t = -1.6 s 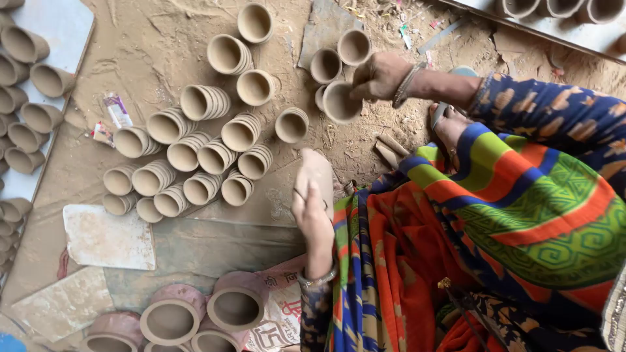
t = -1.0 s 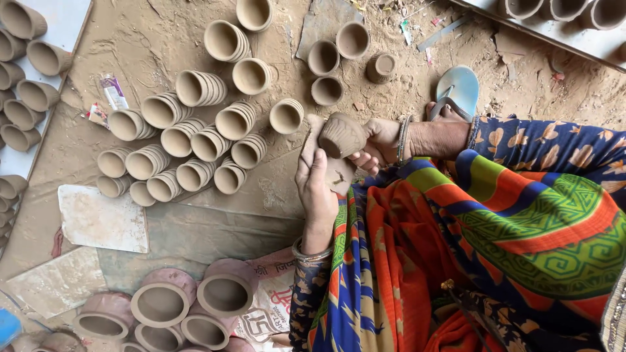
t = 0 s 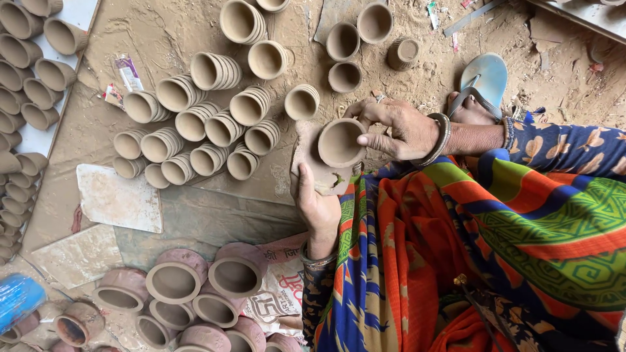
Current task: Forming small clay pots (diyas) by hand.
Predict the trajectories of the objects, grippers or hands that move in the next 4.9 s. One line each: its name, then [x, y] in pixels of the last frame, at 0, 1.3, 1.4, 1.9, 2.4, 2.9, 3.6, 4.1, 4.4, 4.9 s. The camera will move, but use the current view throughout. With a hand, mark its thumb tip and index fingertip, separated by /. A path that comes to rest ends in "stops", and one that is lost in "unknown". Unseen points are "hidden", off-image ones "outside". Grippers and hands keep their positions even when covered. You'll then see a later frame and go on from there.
small damp clay cup: [342, 143] [353, 150] [366, 109] [407, 55] [411, 88] [408, 109] [297, 130] [322, 103] [326, 117] [356, 106]
clay-stained smoothing sheet: [315, 158] [313, 159] [301, 160] [312, 167] stops
left hand: [300, 167]/[308, 147] [298, 177]/[306, 158] [304, 171]/[286, 159] [362, 139]/[354, 119] [361, 100]/[357, 92] [321, 168]/[320, 150] [275, 243]/[267, 251] [324, 144]/[322, 134] [322, 144]/[315, 137] [345, 165]/[341, 161]
right hand: [362, 143]/[365, 133] [372, 187]/[341, 135] [374, 149]/[360, 91] [437, 42]/[395, 67] [443, 51]/[409, 72] [418, 64]/[372, 91] [282, 89]/[261, 120] [312, 61]/[289, 86] [318, 76]/[299, 94] [356, 72]/[333, 82]

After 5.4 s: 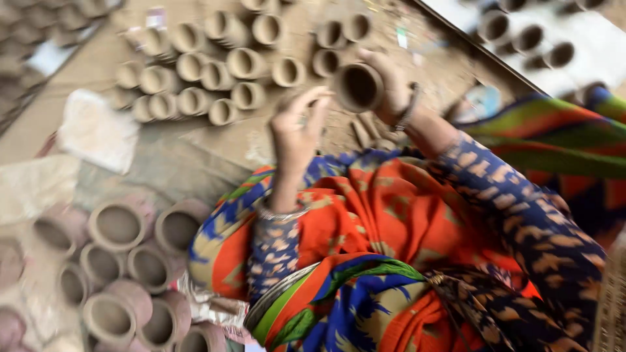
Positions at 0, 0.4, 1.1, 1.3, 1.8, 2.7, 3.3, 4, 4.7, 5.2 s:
small damp clay cup: [358, 87] [351, 98] [345, 113] [345, 115] [343, 114] [338, 99] [345, 95] [344, 95] [334, 110] [346, 113]
left hand: [323, 100]/[321, 88] [338, 109]/[338, 98] [339, 111]/[339, 112] [340, 111]/[339, 114] [345, 110]/[342, 113] [326, 111]/[327, 111] [328, 110]/[331, 111] [329, 113]/[331, 112] [335, 118]/[332, 116] [323, 129]/[323, 120]
right hand: [368, 52]/[354, 72] [363, 61]/[335, 81] [352, 83]/[329, 90] [351, 84]/[331, 90] [349, 84]/[334, 92] [341, 67]/[326, 77] [347, 62]/[334, 70] [348, 61]/[333, 71] [336, 80]/[322, 98] [345, 79]/[321, 103]

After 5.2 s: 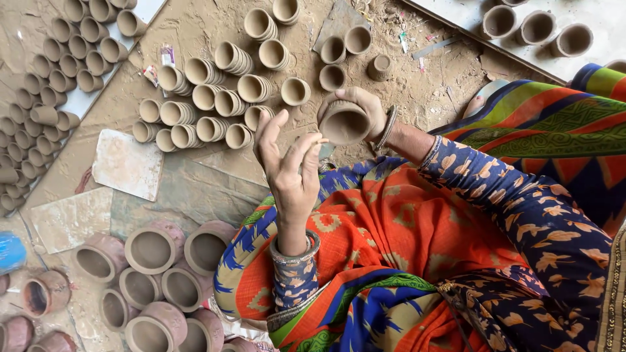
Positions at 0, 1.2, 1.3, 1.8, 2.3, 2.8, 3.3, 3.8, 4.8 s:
small damp clay cup: [345, 122] [337, 130] [335, 132] [338, 129] [336, 131] [341, 123] [338, 124] [352, 103] [342, 103]
left hand: [319, 144]/[318, 136] [337, 139]/[338, 136] [333, 133]/[333, 135] [337, 139]/[339, 135] [335, 134]/[336, 133] [341, 135]/[344, 129] [335, 129]/[336, 128] [303, 136]/[303, 126] [331, 119]/[330, 119]
right hand: [341, 90]/[320, 116] [330, 115]/[323, 112] [329, 115]/[322, 116] [336, 101]/[326, 117] [333, 106]/[325, 118] [337, 95]/[324, 112] [334, 102]/[327, 110] [351, 75]/[337, 87] [338, 85]/[331, 79]

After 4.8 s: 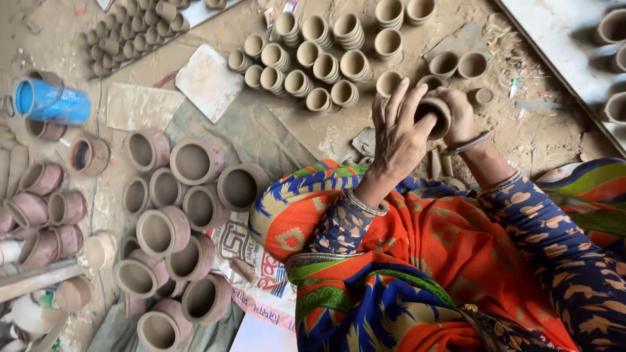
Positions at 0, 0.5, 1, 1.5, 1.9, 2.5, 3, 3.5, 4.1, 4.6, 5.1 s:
small damp clay cup: [433, 117] [436, 114] [435, 118] [439, 120] [462, 107] [534, 85] [545, 83] [489, 80] [456, 108] [444, 117] [453, 125]
clay-stained smoothing sheet: [365, 142] [365, 142] [365, 142] [365, 142] [365, 142] [365, 142] [383, 142] [403, 142] [437, 132] [434, 137] [458, 139]
left hand: [430, 122]/[428, 121] [431, 126]/[432, 123] [429, 126]/[432, 122] [435, 131]/[438, 127] [430, 133]/[431, 131] [421, 134]/[422, 128] [387, 152]/[381, 139] [404, 121]/[397, 128] [419, 92]/[432, 93] [413, 99]/[434, 71] [472, 122]/[444, 69]
right hand: [440, 100]/[435, 92] [447, 87]/[433, 94] [441, 101]/[437, 95] [447, 96]/[437, 101] [463, 88]/[465, 83] [580, 51]/[521, 63] [580, 49]/[534, 61] [522, 58]/[480, 68] [480, 83]/[471, 96] [457, 99]/[450, 99] [451, 130]/[447, 117]

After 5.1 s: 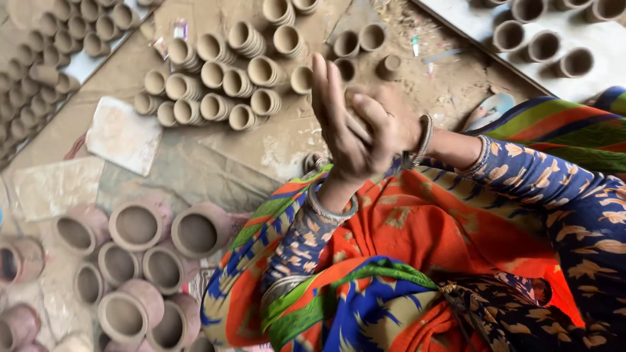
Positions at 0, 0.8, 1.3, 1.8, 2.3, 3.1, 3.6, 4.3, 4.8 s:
small damp clay cup: [360, 110] [363, 110] [365, 111] [365, 94] hidden hidden hidden [347, 127] [376, 119]
clay-stained smoothing sheet: [358, 129] [374, 134] [380, 135] [411, 132] hidden hidden hidden hidden [330, 122]
left hand: [366, 108]/[326, 65] [395, 129]/[371, 83] [348, 78]/[363, 61] [349, 90]/[345, 53] [409, 141]/[412, 111] [373, 107]/[373, 74] [383, 120]/[378, 82] [349, 90]/[362, 66] [305, 87]/[319, 81]
right hand: [359, 115]/[354, 103] [361, 108]/[358, 116] [365, 109]/[363, 95] [366, 101]/[373, 101] [368, 116]/[351, 99] [374, 115]/[377, 112] [365, 118]/[354, 96] [364, 116]/[363, 101] [378, 91]/[365, 96]

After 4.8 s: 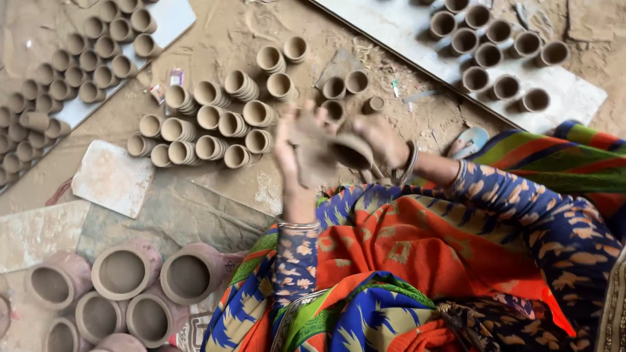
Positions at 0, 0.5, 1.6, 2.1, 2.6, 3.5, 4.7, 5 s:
small damp clay cup: [352, 153] hidden hidden hidden [341, 148] hidden hidden [337, 140]
clay-stained smoothing sheet: [315, 154] hidden hidden hidden [347, 173] [361, 168] [362, 169] [351, 167]
left hand: [288, 125]/[300, 120] [408, 180]/[413, 134] [344, 160]/[335, 116] [383, 176]/[383, 149] [311, 129]/[326, 107] [332, 135]/[321, 102] [328, 133]/[335, 107] [310, 121]/[318, 94]
right hand: [353, 128]/[342, 133] [356, 102]/[339, 119] [341, 141]/[353, 138] [345, 151]/[350, 154] [342, 147]/[342, 132] [341, 141]/[334, 129] [342, 139]/[352, 138] [338, 135]/[341, 128]

